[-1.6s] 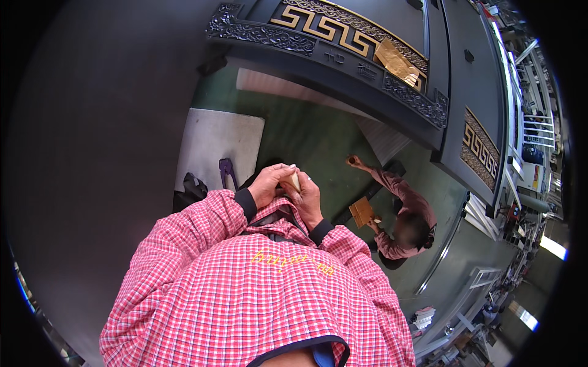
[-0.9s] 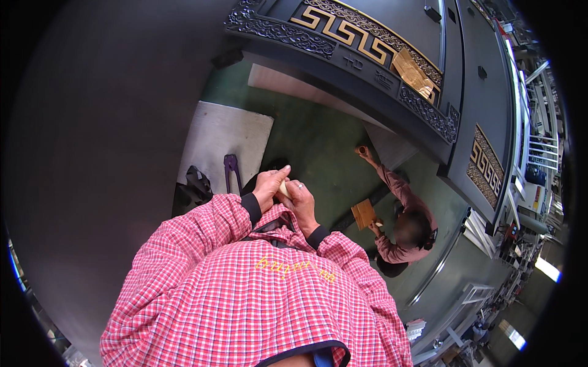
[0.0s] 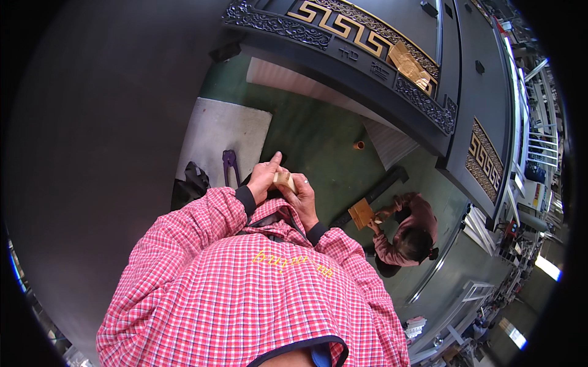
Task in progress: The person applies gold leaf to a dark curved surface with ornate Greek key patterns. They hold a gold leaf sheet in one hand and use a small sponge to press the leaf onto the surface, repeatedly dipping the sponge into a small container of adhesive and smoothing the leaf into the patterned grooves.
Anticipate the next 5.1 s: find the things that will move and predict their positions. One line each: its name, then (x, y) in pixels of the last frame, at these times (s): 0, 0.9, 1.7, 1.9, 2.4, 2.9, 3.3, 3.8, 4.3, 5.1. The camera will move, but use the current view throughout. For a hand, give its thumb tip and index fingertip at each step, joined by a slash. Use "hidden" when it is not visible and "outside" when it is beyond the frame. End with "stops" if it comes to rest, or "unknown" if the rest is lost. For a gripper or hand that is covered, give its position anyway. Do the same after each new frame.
small beige sponge block: (285, 181) (285, 180) (291, 178) (276, 182) (264, 193) (260, 196) (260, 198) (263, 194) (263, 192) (274, 197)
left hand: (278, 153)/(286, 169) (287, 154)/(286, 168) (290, 187)/(293, 165) (280, 195)/(273, 167) (269, 206)/(256, 177) (263, 205)/(246, 171) (261, 205)/(247, 171) (269, 207)/(256, 174) (272, 204)/(269, 186) (278, 202)/(277, 188)
right hand: (279, 184)/(284, 176) (277, 182)/(282, 172) (296, 155)/(289, 165) (286, 161)/(274, 168) (267, 171)/(258, 182) (262, 166)/(256, 186) (260, 172)/(252, 188) (276, 170)/(261, 176) (273, 193)/(273, 189) (278, 178)/(266, 182)

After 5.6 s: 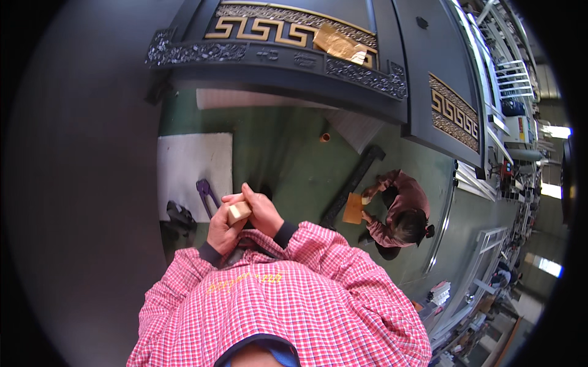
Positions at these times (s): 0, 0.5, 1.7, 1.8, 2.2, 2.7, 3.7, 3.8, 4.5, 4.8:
small beige sponge block: (239, 213) (263, 206) (281, 165) (272, 163) (269, 161) (291, 178) (277, 145) (277, 145) (305, 153) (309, 159)
gold-coated cardboard sheet: (340, 45) (340, 45) (339, 51) (337, 53) (345, 45) (337, 162) (281, 132) (282, 132) (315, 143) (322, 150)
small gold paint cup: (325, 138) (325, 138) (325, 138) (325, 138) (325, 138) (325, 138) (324, 138) (324, 138) (344, 152) (341, 153)
left hand: (244, 218)/(242, 206) (268, 212)/(269, 197) (280, 147)/(285, 145) (273, 145)/(277, 144) (273, 146)/(277, 139) (303, 170)/(309, 144) (282, 134)/(283, 139) (283, 136)/(284, 140) (312, 145)/(312, 147) (318, 152)/(320, 151)
right hand: (239, 191)/(225, 198) (266, 189)/(256, 192) (366, 62)/(378, 58) (357, 60)/(372, 61) (367, 54)/(369, 51) (363, 174)/(368, 172) (314, 144)/(327, 140) (314, 143)/(327, 139) (337, 157)/(347, 151) (338, 162)/(347, 152)

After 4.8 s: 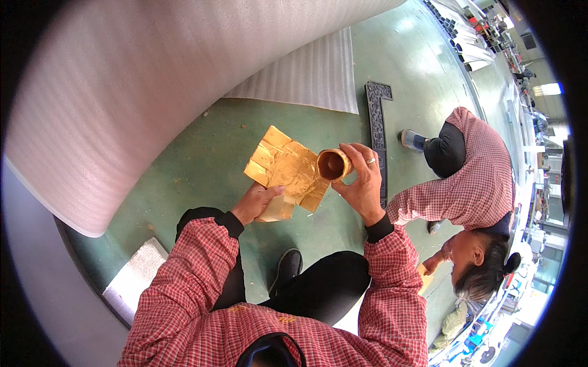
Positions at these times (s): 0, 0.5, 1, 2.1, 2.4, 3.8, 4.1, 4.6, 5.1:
small beige sponge block: (277, 209) (277, 212) (277, 213) (267, 216) (260, 218) (290, 349) outside hidden hidden
gold-coated cardboard sheet: (288, 170) (286, 171) (285, 171) (285, 178) (280, 179) (355, 270) (446, 365) hidden hidden
small gold paint cup: (334, 165) (313, 171) (306, 174) (320, 164) (324, 148) (311, 152) stops
left hand: (282, 187)/(286, 174) (285, 189)/(288, 172) (284, 191)/(287, 174) (275, 196)/(279, 179) (266, 200)/(269, 180) (331, 311)/(329, 270) outside unknown
right hand: (338, 177)/(342, 146) (329, 178)/(324, 149) (328, 177)/(318, 150) (331, 170)/(325, 142) (321, 161)/(322, 136) (326, 286)/(326, 274) outside unknown

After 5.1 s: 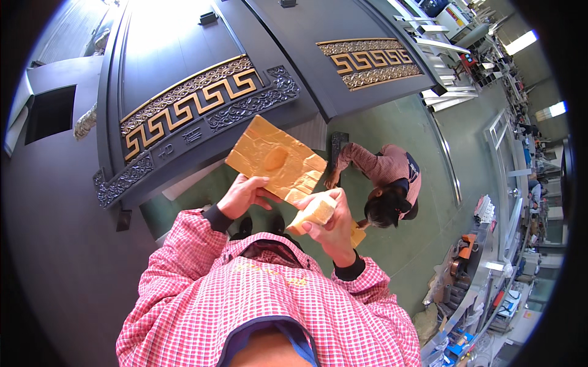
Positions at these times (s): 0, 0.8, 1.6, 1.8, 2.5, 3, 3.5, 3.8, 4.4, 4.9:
small beige sponge block: (312, 214) (340, 171) (264, 133) (242, 129) (241, 112) (308, 60) (293, 64) stops
gold-coated cardboard sheet: (276, 161) (238, 155) (218, 152) (218, 151) (217, 139) (212, 127) (205, 135) stops
left hand: (265, 177)/(272, 170) (221, 171)/(231, 156) (200, 162)/(213, 149) (198, 159)/(212, 147) (198, 147)/(212, 135) (195, 140)/(200, 129) (190, 148)/(193, 138) stops
right hand: (299, 222)/(318, 197) (343, 179)/(351, 156) (259, 146)/(265, 128) (241, 143)/(242, 121) (245, 122)/(241, 102) (306, 66)/(307, 54) (293, 68)/(292, 59) stops

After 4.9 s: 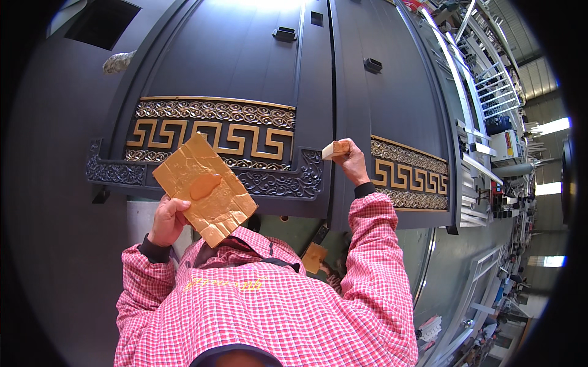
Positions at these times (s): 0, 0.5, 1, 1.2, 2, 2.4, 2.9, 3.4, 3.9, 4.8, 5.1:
small beige sponge block: (335, 150) (335, 159) (335, 171) (337, 178) (337, 188) (329, 191) (333, 186) (261, 192) (261, 196) (315, 139) (310, 140)
gold-coated cardboard sheet: (205, 189) (205, 189) (203, 190) (203, 190) (202, 190) (202, 190) (210, 191) (225, 199) (228, 200) (209, 190) (210, 189)
right hand: (332, 155)/(336, 145) (332, 164)/(335, 154) (333, 176)/(337, 167) (332, 184)/(338, 175) (329, 193)/(337, 184) (329, 193)/(336, 185) (327, 192)/(337, 181) (262, 200)/(263, 183) (273, 196)/(267, 179) (315, 145)/(318, 134) (310, 146)/(314, 134)

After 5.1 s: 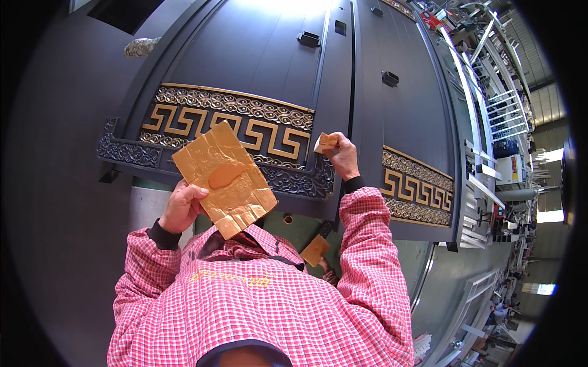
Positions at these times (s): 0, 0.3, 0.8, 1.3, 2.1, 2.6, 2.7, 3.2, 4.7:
small beige sponge block: (325, 143) (335, 146) (338, 147) (349, 150) (326, 147) (325, 151) (330, 148) (314, 155) (328, 165)
gold-coated cardboard sheet: (225, 179) (225, 178) (226, 177) (226, 178) (222, 178) (222, 177) (223, 177) (237, 188) (220, 183)
left hand: (200, 188)/(210, 170) (201, 187)/(210, 169) (202, 186)/(211, 169) (202, 186)/(211, 169) (198, 189)/(207, 171) (199, 188)/(208, 168) (200, 189)/(210, 169) (215, 195)/(228, 179) (198, 191)/(209, 176)
right hand: (324, 149)/(329, 138) (334, 152)/(339, 142) (335, 153)/(342, 142) (345, 154)/(352, 145) (325, 151)/(328, 141) (324, 156)/(327, 144) (325, 154)/(330, 143) (309, 164)/(317, 146) (325, 169)/(329, 159)

